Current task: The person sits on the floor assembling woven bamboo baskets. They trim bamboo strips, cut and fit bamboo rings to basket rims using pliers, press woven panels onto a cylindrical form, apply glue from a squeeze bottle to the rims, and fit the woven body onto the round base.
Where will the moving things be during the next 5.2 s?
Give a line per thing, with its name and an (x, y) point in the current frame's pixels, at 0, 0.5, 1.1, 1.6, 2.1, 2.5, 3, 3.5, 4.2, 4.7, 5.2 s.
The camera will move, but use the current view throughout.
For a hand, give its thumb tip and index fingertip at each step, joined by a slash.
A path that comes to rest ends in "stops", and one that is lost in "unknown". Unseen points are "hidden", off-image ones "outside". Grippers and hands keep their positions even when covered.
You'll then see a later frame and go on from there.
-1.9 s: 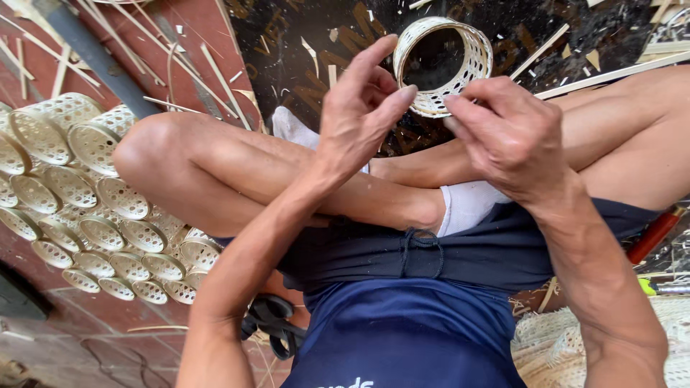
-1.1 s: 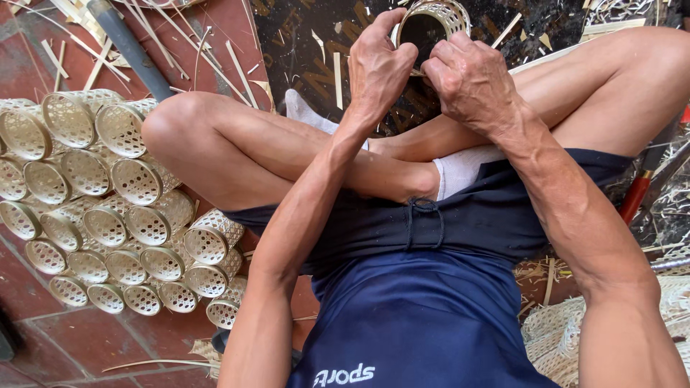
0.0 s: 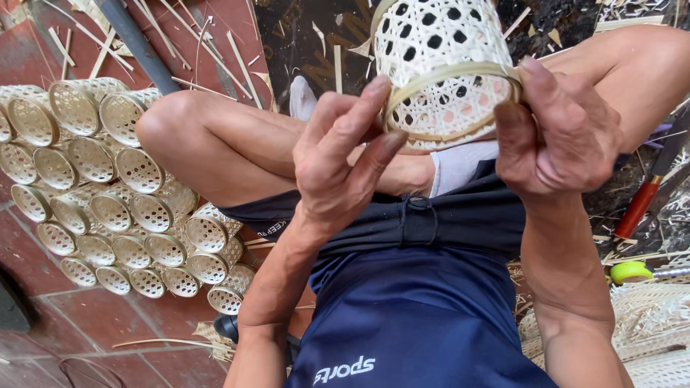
cylindrical open-weave bamboo basket body: (444, 71) (430, 116) (417, 57) (425, 56) (419, 50) (417, 56) (419, 53) (419, 34) (419, 34) (419, 34) (421, 22)
left hand: (399, 131)/(380, 82) (383, 100)/(393, 78) (395, 85)/(382, 60) (401, 82)/(387, 58) (413, 98)/(412, 71) (410, 100)/(409, 90) (412, 104)/(418, 83) (443, 131)/(444, 103) (430, 2)/outside (385, 7)/(376, 0) (385, 24)/(381, 9)
right hand: (499, 98)/(528, 67) (478, 71)/(469, 63) (448, 62)/(456, 37) (441, 69)/(448, 36) (437, 93)/(435, 74) (444, 88)/(428, 77) (443, 86)/(431, 74) (639, 77)/(664, 52) (367, 164)/(361, 157) outside unknown

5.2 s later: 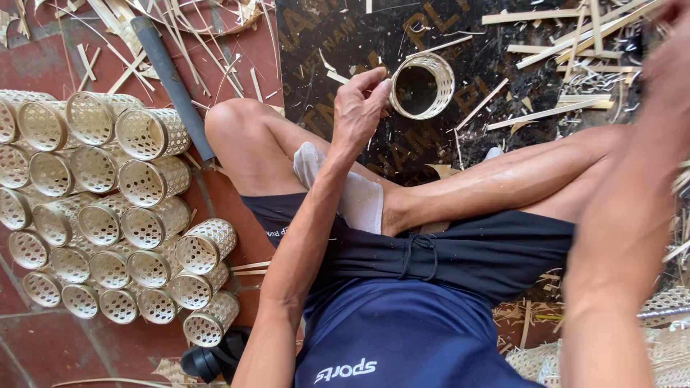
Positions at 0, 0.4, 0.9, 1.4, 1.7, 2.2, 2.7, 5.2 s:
cylindrical open-weave bamboo basket body: (422, 85) (427, 90) (426, 93) (423, 98) (423, 99) (424, 102) (425, 104) (436, 89)
left hand: (392, 83)/(388, 71) (404, 81)/(404, 60) (410, 89)/(402, 62) (410, 95)/(405, 63) (409, 99)/(403, 67) (404, 114)/(400, 72) (397, 120)/(400, 75) (197, 122)/(194, 116)

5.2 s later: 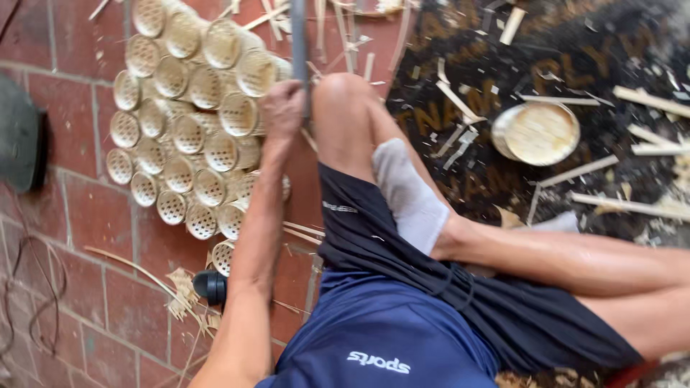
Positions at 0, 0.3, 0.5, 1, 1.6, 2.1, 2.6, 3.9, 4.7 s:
grey plastic pipe: (300, 54) (304, 39) (300, 54) (496, 152) (515, 203) (519, 314) (515, 187) (476, 229) (502, 274)
flat pale bamboo strip: hidden hidden outside (622, 262) (569, 361) (527, 243) (513, 263) (501, 240) (489, 271)
left hand: (297, 86)/(296, 80) (327, 44)/(305, 25) (301, 37)/(300, 36) (451, 190)/(478, 147) (472, 202)/(502, 224) (446, 301)/(481, 350) (508, 204)/(524, 152) (484, 244)/(513, 211) (473, 255)/(484, 279)

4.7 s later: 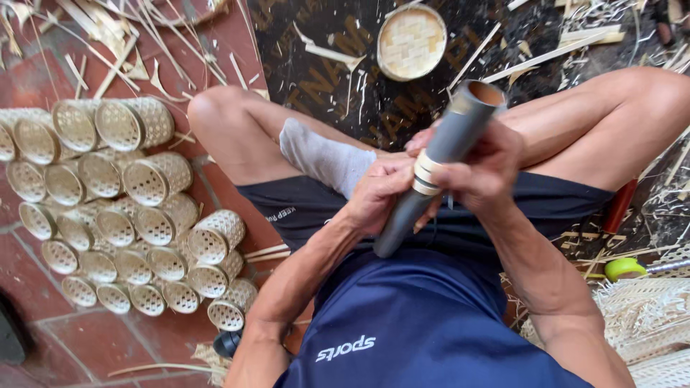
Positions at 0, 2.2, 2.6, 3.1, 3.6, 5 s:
grey plastic pipe: (437, 170) (195, 53) (350, 122) (369, 162) (378, 160) (380, 164)
thin yellowish bamboo strip: hidden outside (448, 66) (481, 148) (486, 143) (458, 230)
left hand: (405, 169)/(431, 185) (154, 35)/(188, 17) (334, 121)/(364, 114) (348, 154)/(380, 162) (354, 153)/(391, 162) (349, 170)/(390, 179)
right hand: (442, 169)/(439, 137) outside (419, 72)/(426, 72) (490, 140)/(490, 142) (507, 140)/(509, 156) (500, 264)/(490, 241)

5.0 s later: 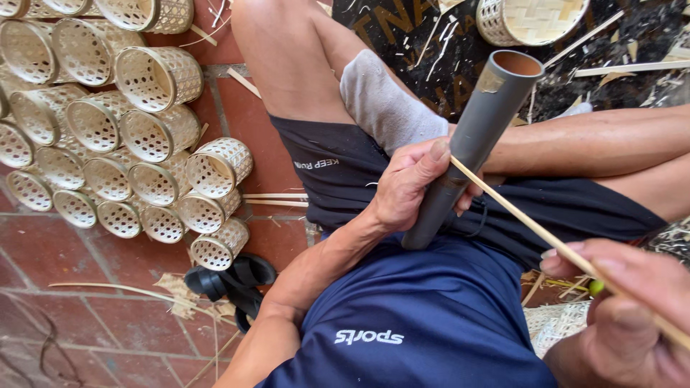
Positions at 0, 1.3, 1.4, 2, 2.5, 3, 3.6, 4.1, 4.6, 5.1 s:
grey plastic pipe: (470, 149) (480, 123) (480, 141) (506, 222) (491, 149) (488, 190) (433, 111) outside outside outside
thin yellowish bamboo strip: (566, 250) (525, 226) (523, 220) (498, 237) (512, 153) (499, 197) (473, 83) (466, 100) (405, 191) (407, 191)
left hand: (435, 146)/(469, 167) (475, 158)/(474, 103) (463, 174)/(472, 137) (485, 222)/(542, 211) (511, 185)/(516, 103) (481, 197)/(511, 177) (423, 144)/(437, 86) outside (437, 95)/(449, 79) (410, 110)/(416, 104)
right hand: (632, 306)/(606, 272) (535, 267)/(565, 254) (582, 272)/(592, 259) (516, 104)/(448, 85) (532, 181)/(542, 180) (516, 221)/(552, 157) (519, 104)/(511, 83) (527, 82)/(515, 73) (470, 134)/(467, 124) (441, 136)/(427, 108)

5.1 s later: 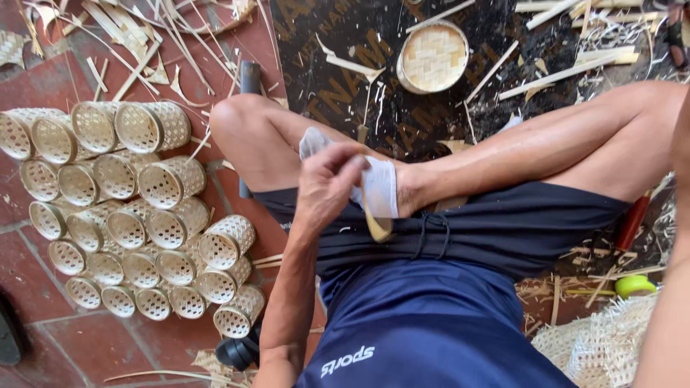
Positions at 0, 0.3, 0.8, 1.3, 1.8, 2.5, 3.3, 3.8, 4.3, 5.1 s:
round woven bamboo base: (434, 57) (434, 57) (434, 57) (434, 57) (433, 61) (433, 65) (434, 65) (435, 73) (435, 76) (431, 64)
thin yellowish bamboo strip: (376, 226) (403, 162) (440, 138) (441, 76) (431, 41) (432, 42) (431, 43) (432, 50) (429, 50) (428, 36)
left hand: (360, 159)/(365, 152) (348, 112)/(333, 79) (397, 121)/(408, 105) (414, 137)/(427, 122) (417, 111)/(429, 89) (411, 116)/(419, 94) (413, 115)/(418, 98) (407, 120)/(416, 100) (411, 124)/(423, 101) (389, 72)/(385, 45)
right hand: (339, 180)/(321, 162) (449, 165)/(439, 141) (493, 114)/(485, 99) (481, 129)/(473, 121) (449, 105)/(452, 93) (445, 99)/(441, 92) (444, 101)/(445, 96) (459, 105)/(453, 100) (444, 110)/(456, 102) (489, 65)/(487, 59)

